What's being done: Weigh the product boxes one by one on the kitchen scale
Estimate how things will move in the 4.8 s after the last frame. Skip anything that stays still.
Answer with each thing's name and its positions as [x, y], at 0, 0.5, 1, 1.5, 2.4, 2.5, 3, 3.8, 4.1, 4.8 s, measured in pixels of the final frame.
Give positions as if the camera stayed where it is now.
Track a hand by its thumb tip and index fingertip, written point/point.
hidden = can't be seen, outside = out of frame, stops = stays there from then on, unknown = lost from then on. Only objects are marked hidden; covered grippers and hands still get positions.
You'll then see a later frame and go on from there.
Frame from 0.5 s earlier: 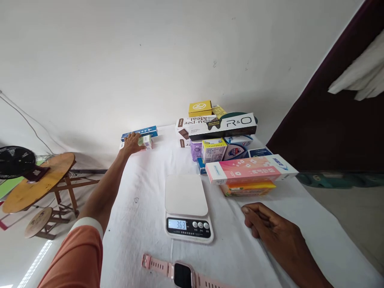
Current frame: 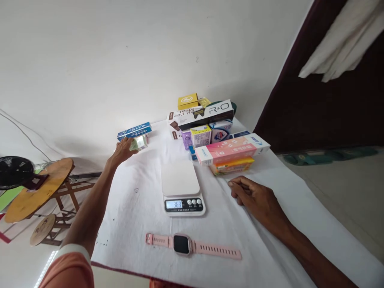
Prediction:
light green toothpaste box: [134, 144] [175, 175] [177, 175] [210, 138] [222, 138] stops
pink toothpaste box: [132, 147] [132, 147] [132, 147] [132, 147] [132, 147] [133, 143] [137, 142] [140, 146] [175, 174] [177, 176]
left hand: [137, 151]/[136, 143] [174, 183]/[179, 169] [174, 185]/[177, 167] [207, 149]/[206, 132] [154, 137]/[151, 130] [144, 142]/[141, 135] [142, 147]/[139, 140] [147, 154]/[142, 145] [174, 182]/[177, 166] [170, 183]/[172, 162]

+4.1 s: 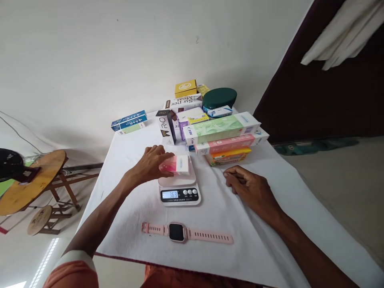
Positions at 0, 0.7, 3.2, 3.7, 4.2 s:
pink toothpaste box: [171, 166] [174, 172] [255, 176] stops
blue toothpaste box: [129, 120] [129, 120] [126, 129] [170, 171] [173, 170]
left hand: [170, 173]/[174, 157] [166, 174]/[168, 153] [123, 136]/[126, 125] [163, 176]/[178, 160] [162, 176]/[167, 152]

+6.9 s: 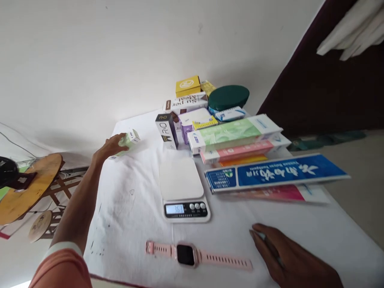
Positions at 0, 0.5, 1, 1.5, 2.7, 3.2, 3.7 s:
black and white R&O toothpaste box: [167, 130] [167, 130] [167, 130] [167, 130] [167, 130] [166, 131] [146, 150]
light green toothpaste box: [124, 142] [178, 184] [173, 187] [174, 189] [266, 163] stops
left hand: [128, 149]/[127, 136] [168, 190]/[186, 172] [159, 188]/[169, 165] [173, 204]/[177, 176] [166, 122]/[143, 110] [172, 137]/[163, 133] [140, 164]/[144, 142]

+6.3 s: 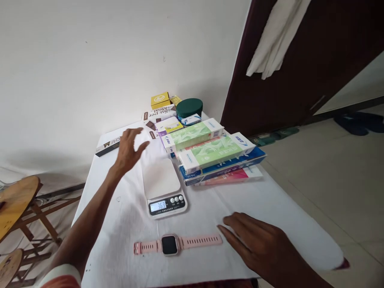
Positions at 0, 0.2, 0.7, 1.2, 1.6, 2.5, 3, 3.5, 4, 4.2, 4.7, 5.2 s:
blue toothpaste box: [223, 166] [223, 166] [223, 166] [223, 166] [223, 166] [223, 166] [223, 166] [223, 166] [226, 161] [228, 164] [160, 188] [160, 186]
light green toothpaste box: [216, 152] [216, 153] [219, 148] [143, 191] [153, 181] [109, 148] [108, 141] [105, 143] stops
left hand: [147, 143]/[143, 131] [197, 158]/[192, 146] [213, 166]/[204, 146] [133, 200]/[137, 183] [143, 189]/[151, 168] [105, 159]/[103, 149] [106, 147]/[105, 139] [147, 144]/[144, 136] [213, 176]/[205, 160] [213, 177]/[206, 161] [145, 202]/[143, 184] [147, 196]/[147, 177]

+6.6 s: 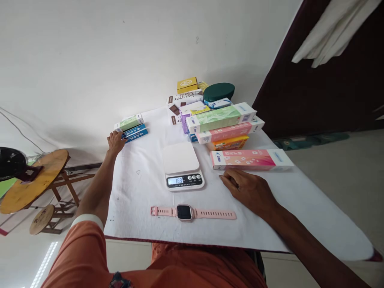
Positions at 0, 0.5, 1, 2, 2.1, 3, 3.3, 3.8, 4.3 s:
light green toothpaste box: [220, 118] [220, 118] [221, 114] [200, 115] [179, 140] [178, 160] [178, 161] [133, 128] [131, 125]
left hand: [126, 140]/[123, 135] [180, 123]/[177, 113] [215, 124]/[208, 114] [193, 128]/[192, 116] [174, 149]/[173, 137] [171, 166]/[169, 152] [176, 171]/[176, 152] [131, 137]/[128, 127] [129, 133]/[126, 126]

